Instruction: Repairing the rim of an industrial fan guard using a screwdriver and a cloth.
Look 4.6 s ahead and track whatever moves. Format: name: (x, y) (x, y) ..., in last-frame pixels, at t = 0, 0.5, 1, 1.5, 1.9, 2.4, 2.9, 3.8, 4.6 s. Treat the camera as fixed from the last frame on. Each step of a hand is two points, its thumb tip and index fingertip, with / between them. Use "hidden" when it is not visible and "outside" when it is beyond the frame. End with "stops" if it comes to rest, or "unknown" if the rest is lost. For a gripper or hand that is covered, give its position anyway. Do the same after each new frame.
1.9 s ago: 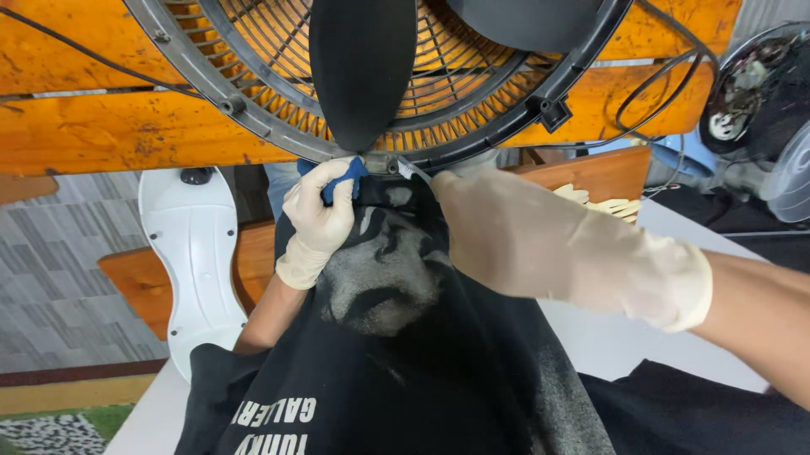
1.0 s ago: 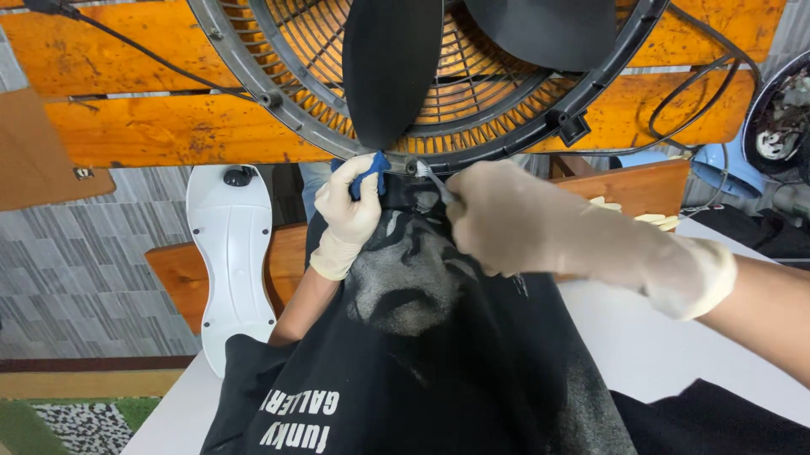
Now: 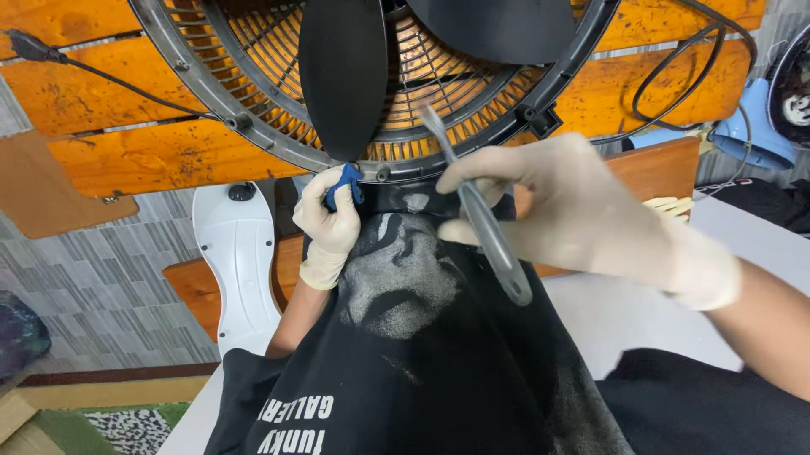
gray-blue toothbrush: (475, 205) (432, 221) (433, 227) (434, 229) (441, 231) (436, 231) (439, 235) (450, 243) (438, 242)
blue cloth: (346, 185) (344, 185) (343, 184) (343, 182) (346, 186) (343, 186) (344, 185) (333, 207) (329, 192)
left hand: (341, 181)/(340, 172) (341, 170)/(342, 175) (338, 173)/(340, 183) (341, 171)/(340, 179) (351, 176)/(346, 179) (345, 177)/(343, 180) (347, 176)/(344, 180) (289, 198)/(301, 200) (335, 180)/(328, 179)
right hand: (449, 234)/(437, 189) (433, 244)/(421, 216) (415, 219)/(425, 228) (438, 256)/(422, 246) (433, 254)/(457, 255) (464, 266)/(436, 256) (442, 255)/(426, 248) (445, 265)/(443, 254) (428, 257)/(430, 243)

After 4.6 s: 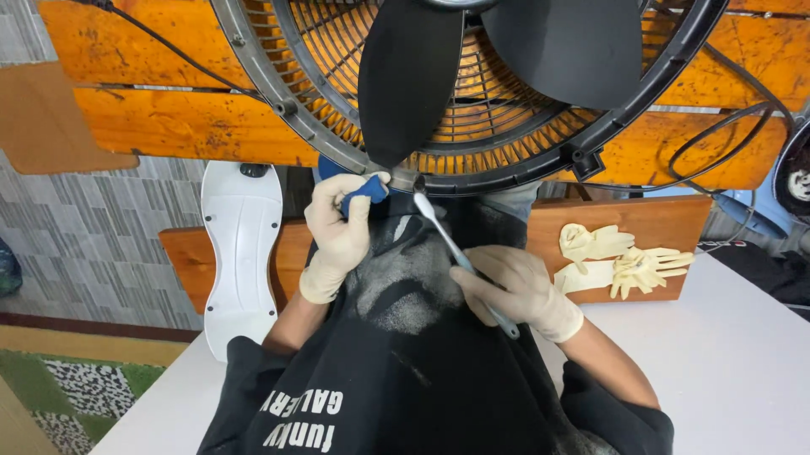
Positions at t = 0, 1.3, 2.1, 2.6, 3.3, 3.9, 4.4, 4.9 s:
gray-blue toothbrush: (462, 260) (460, 259) (457, 238) (453, 239) (400, 274) (471, 218) (491, 201) (471, 208)
blue cloth: (364, 193) (370, 186) (370, 184) (367, 187) (334, 204) (357, 194) (364, 192) (368, 195)
left hand: (372, 183)/(366, 180) (368, 178)/(367, 177) (369, 176)/(367, 177) (369, 178)/(367, 177) (285, 179)/(297, 180) (363, 190)/(360, 190) (370, 185)/(364, 189) (375, 187)/(368, 196)
right hand: (449, 274)/(453, 260) (460, 267)/(439, 255) (474, 269)/(447, 250) (446, 241)/(442, 223) (411, 287)/(394, 284) (477, 240)/(464, 230) (488, 217)/(476, 216) (476, 226)/(460, 216)

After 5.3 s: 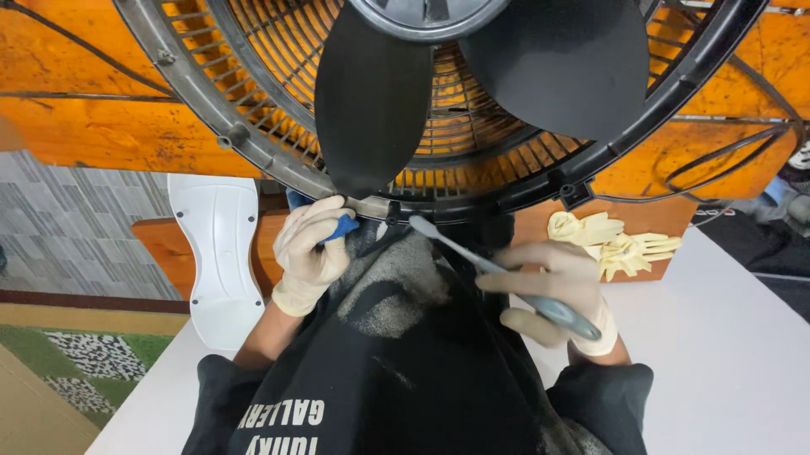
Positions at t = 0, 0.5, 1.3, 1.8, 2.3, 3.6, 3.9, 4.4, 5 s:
gray-blue toothbrush: (497, 272) (511, 235) (432, 138) (375, 129) (366, 124) (337, 125) (336, 124) (329, 164) (435, 254)
black fan propeller: (428, 5) (428, 5) (361, 77) outside stops
left hand: (347, 219)/(342, 230) (340, 218)/(337, 224) (339, 230)/(336, 225) (337, 230)/(335, 225) (337, 231)/(333, 226) (332, 227)/(331, 224) (334, 228)/(331, 223) (339, 226)/(334, 222) (330, 243)/(335, 232)
right hand: (501, 289)/(478, 277) (498, 252)/(486, 235) (425, 162)/(427, 126) (369, 166)/(397, 138) (371, 161)/(374, 137) (356, 168)/(348, 118) (351, 167)/(347, 101) (360, 195)/(344, 164) (402, 261)/(409, 261)

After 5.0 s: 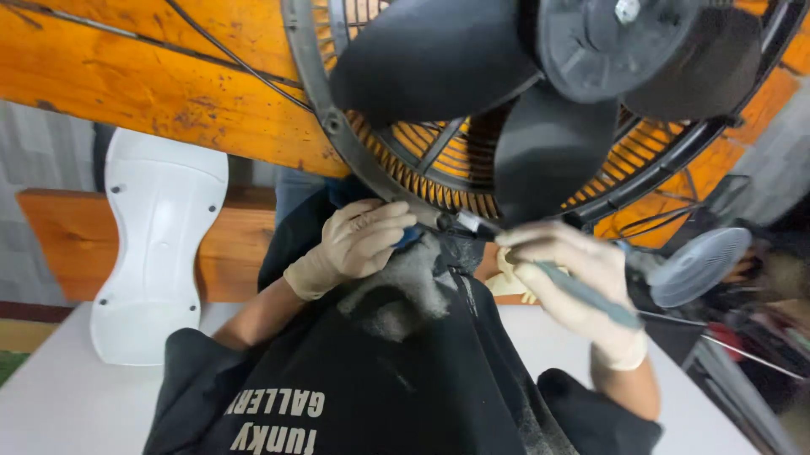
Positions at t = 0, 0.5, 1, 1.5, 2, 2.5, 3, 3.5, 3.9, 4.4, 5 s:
gray-blue toothbrush: (544, 265) (512, 247) (560, 240) (501, 227) (529, 266) (358, 291) (466, 302) (502, 252) (496, 238) (523, 224) (575, 205)
blue cloth: (405, 235) (400, 228) (404, 227) (403, 227) (374, 230) (274, 223) (301, 211) (371, 197) (381, 197) (401, 202) (435, 211)
left hand: (393, 244)/(403, 234) (389, 233)/(408, 227) (393, 232)/(410, 224) (394, 231)/(411, 226) (377, 225)/(378, 221) (196, 185)/(214, 190) (233, 195)/(258, 179) (380, 190)/(381, 179) (383, 196)/(388, 187) (406, 203)/(408, 191) (433, 215)/(440, 201)
right hand: (512, 269)/(508, 269) (500, 249)/(506, 253) (541, 246)/(545, 246) (491, 229)/(496, 239) (495, 275)/(507, 292) (353, 321)/(354, 317) (462, 337)/(450, 311) (473, 245)/(480, 260) (473, 225)/(474, 244) (495, 233)/(506, 233) (530, 197)/(536, 194)

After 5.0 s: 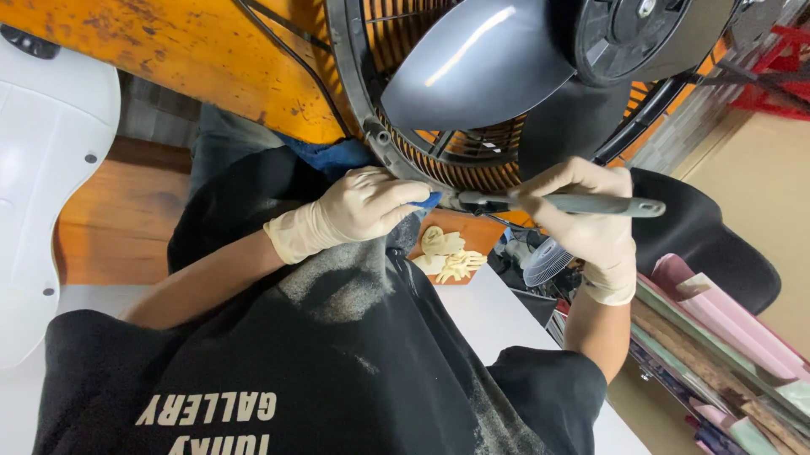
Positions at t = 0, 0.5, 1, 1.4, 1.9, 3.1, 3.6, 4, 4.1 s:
gray-blue toothbrush: (554, 202) (502, 274) (487, 260) (495, 264) (518, 273) (512, 263) (534, 242) (527, 240) (528, 245)
blue cloth: (424, 200) (417, 201) (395, 194) (395, 196) (402, 198) (400, 198) (404, 195) (370, 179) (369, 177)
left hand: (421, 203)/(431, 190) (414, 201)/(422, 193) (396, 200)/(392, 193) (395, 200)/(388, 198) (401, 200)/(390, 199) (390, 205)/(396, 194) (394, 203)/(403, 190) (371, 184)/(356, 188) (367, 181)/(356, 182)
right hand: (514, 193)/(522, 190) (488, 257)/(494, 266) (472, 249)/(478, 249) (493, 246)/(496, 258) (502, 236)/(506, 267) (491, 235)/(492, 249) (515, 230)/(519, 229) (550, 248)/(512, 229) (543, 247)/(515, 231)

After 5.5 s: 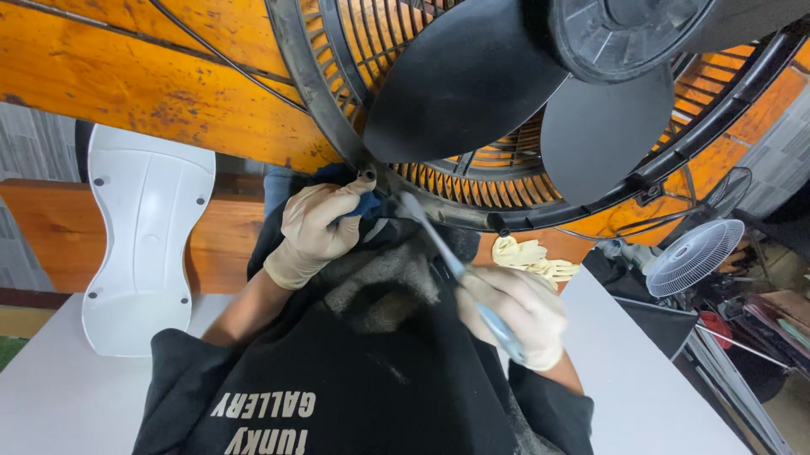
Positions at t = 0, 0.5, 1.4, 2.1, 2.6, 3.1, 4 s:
gray-blue toothbrush: (461, 274) (473, 283) (453, 257) (469, 279) (452, 285) (447, 277) (545, 291)
left hand: (357, 203)/(355, 199) (359, 201)/(353, 197) (366, 218)/(370, 203) (370, 214)/(366, 207) (372, 214)/(370, 204) (370, 214)/(369, 202) (357, 216)/(361, 206)
right hand: (470, 297)/(464, 286) (469, 292)/(469, 292) (459, 265)/(458, 262) (480, 271)/(472, 279) (467, 282)/(463, 298) (452, 280)/(451, 290) (546, 303)/(555, 294)

